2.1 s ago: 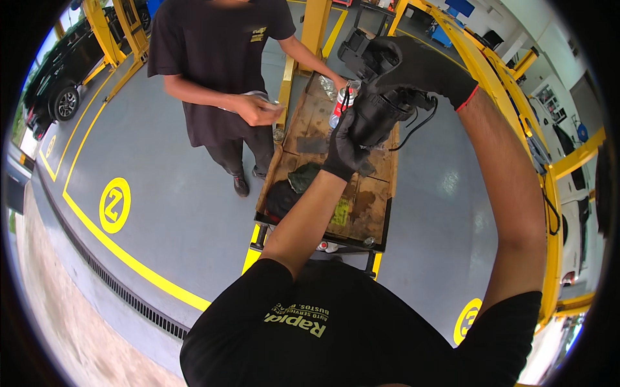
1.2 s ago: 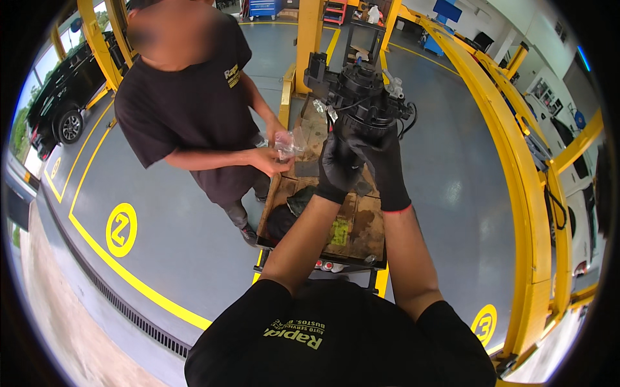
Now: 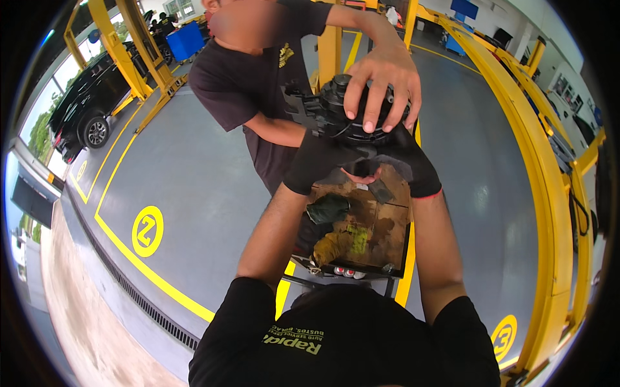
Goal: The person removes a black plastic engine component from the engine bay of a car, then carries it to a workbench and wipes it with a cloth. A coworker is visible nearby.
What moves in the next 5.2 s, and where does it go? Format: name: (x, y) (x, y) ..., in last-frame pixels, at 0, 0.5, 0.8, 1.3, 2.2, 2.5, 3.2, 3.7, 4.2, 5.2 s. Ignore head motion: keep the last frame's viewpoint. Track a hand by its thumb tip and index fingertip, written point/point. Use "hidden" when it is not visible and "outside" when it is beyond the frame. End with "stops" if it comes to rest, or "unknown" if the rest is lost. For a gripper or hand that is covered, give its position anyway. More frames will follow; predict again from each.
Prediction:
black plastic fuel filter assembly: (355, 118) (348, 111) (341, 107) (325, 112) (341, 120) (349, 124) (341, 128) (348, 133) (379, 127) (421, 126)
left hand: (362, 150)/(359, 120) (365, 139)/(355, 109) (341, 139)/(337, 100) (317, 126)/(327, 86) (340, 130)/(344, 94) (334, 133)/(339, 98) (333, 140)/(336, 108) (327, 152)/(329, 126) (384, 188)/(381, 155) (422, 164)/(400, 116)
right hand: (369, 147)/(357, 124) (370, 129)/(366, 114) (356, 130)/(351, 115) (317, 141)/(317, 133) (339, 151)/(359, 117) (360, 150)/(365, 119) (351, 155)/(372, 125) (356, 160)/(372, 123) (372, 160)/(389, 124) (406, 144)/(426, 121)

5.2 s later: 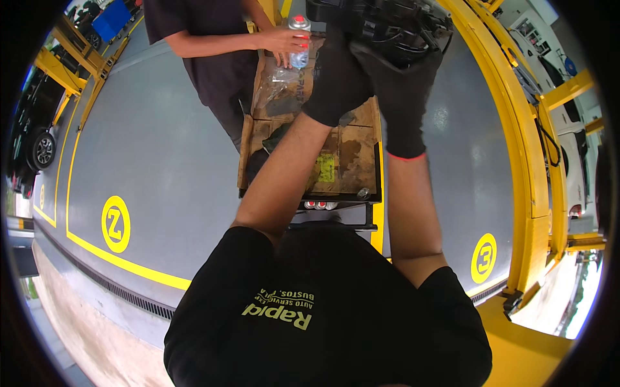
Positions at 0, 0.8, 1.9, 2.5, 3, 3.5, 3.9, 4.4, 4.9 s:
black plastic fuel filter assembly: (387, 29) (381, 54) (368, 54) (376, 63) (386, 54) (378, 69) (372, 95) (341, 112) (351, 127)
left hand: (391, 72)/(360, 19) (384, 92)/(348, 40) (358, 71)/(337, 37) (382, 109)/(350, 48) (395, 108)/(361, 48) (379, 115)/(377, 70) (382, 122)/(375, 88) (341, 111)/(325, 102) (338, 131)/(341, 122)
right hand: (372, 47)/(393, 23) (378, 77)/(385, 57) (349, 82)/(370, 60) (420, 86)/(449, 72) (408, 83)/(407, 59) (403, 89)/(396, 69) (386, 119)/(386, 102) (356, 119)/(350, 109) (355, 136)/(350, 124)

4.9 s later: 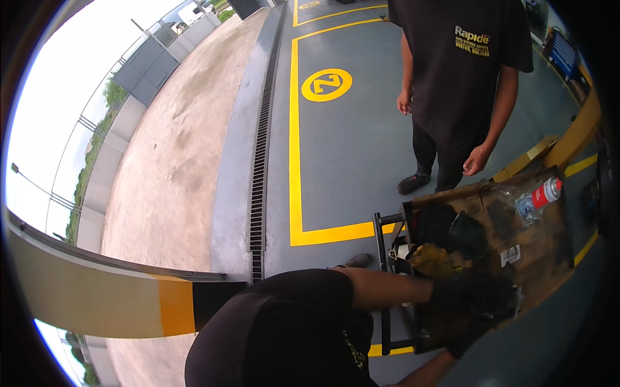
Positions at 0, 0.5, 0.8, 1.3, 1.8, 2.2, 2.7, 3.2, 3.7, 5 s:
black plastic fuel filter assembly: (492, 300) (491, 286) (487, 294) (478, 290) (481, 277) (482, 275) (483, 272) (485, 269) (492, 261) (494, 252)
left hand: (488, 288)/(497, 288) (487, 279)/(502, 269) (494, 285)/(508, 277) (483, 259)/(489, 273) (479, 251)/(484, 262) (475, 253)/(480, 261) (474, 256)/(478, 262) (476, 258)/(480, 262) (476, 255)/(482, 249) (470, 243)/(484, 237)
right hand: (483, 307)/(493, 298) (494, 293)/(504, 281) (484, 312)/(492, 295) (482, 315)/(496, 305) (483, 289)/(502, 298) (482, 290)/(500, 295) (479, 283)/(500, 294) (478, 282)/(499, 293) (487, 279)/(507, 298) (480, 274)/(507, 291)

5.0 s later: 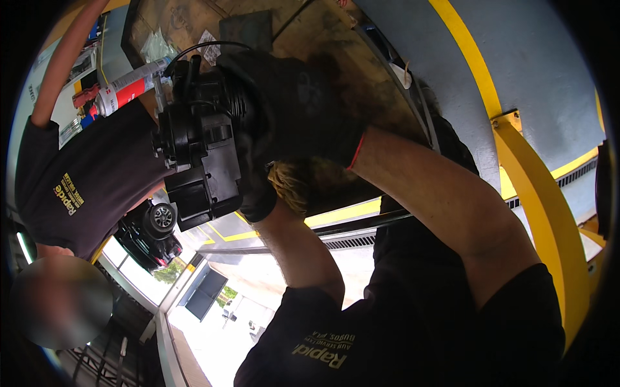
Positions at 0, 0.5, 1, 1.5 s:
black plastic fuel filter assembly: (208, 135) (211, 138) (222, 159) (225, 159)
left hand: (242, 141)/(220, 132) (242, 152)/(214, 139) (227, 205)/(208, 159) (245, 205)/(209, 163)
right hand: (241, 151)/(224, 61) (238, 158)/(216, 79) (250, 164)/(227, 98) (247, 160)/(233, 95)

